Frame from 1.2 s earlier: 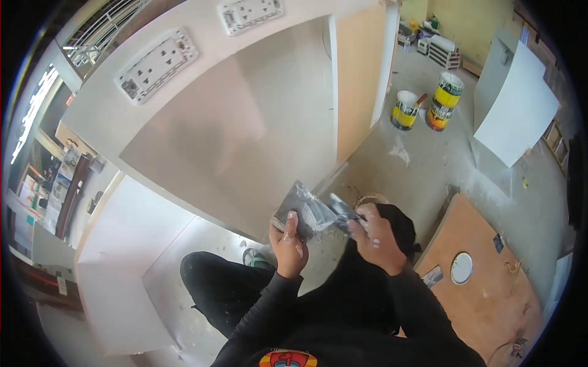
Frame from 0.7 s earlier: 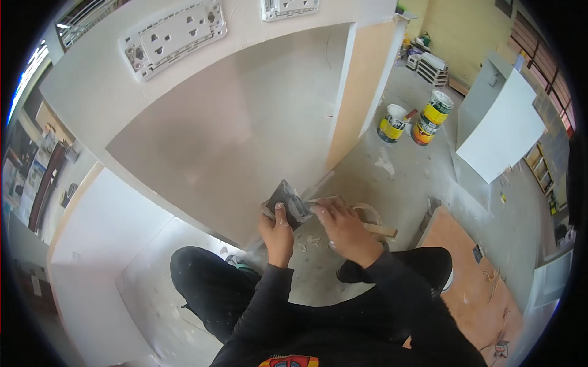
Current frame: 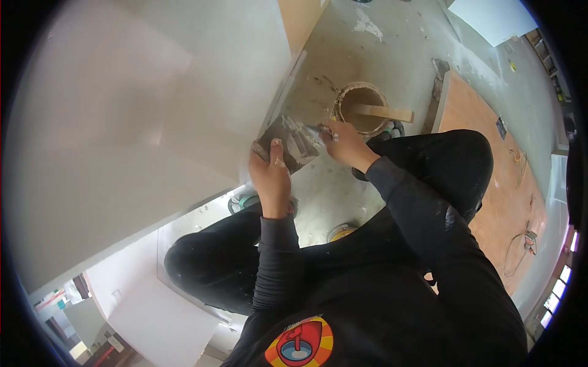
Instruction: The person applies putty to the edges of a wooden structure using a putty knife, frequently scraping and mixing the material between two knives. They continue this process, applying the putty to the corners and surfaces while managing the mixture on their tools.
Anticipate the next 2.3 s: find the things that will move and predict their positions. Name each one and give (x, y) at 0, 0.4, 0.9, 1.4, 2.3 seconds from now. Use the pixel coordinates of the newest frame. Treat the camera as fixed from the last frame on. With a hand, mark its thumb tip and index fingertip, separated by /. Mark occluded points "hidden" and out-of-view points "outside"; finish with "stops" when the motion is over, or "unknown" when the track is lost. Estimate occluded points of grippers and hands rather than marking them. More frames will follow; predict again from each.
wide metal putty scraper: (288, 144) (291, 140) (261, 145) (208, 166) (200, 154)
narrow putty knife with dark handle: (317, 134) (325, 166) (350, 158) (357, 159) (347, 134)
left hand: (276, 139)/(276, 135) (281, 134)/(276, 131) (244, 137)/(242, 134) (191, 150)/(187, 127) (186, 151)/(185, 147)
right hand: (325, 132)/(320, 123) (330, 167)/(330, 157) (346, 155)/(349, 149) (355, 153)/(356, 144) (349, 140)/(347, 128)

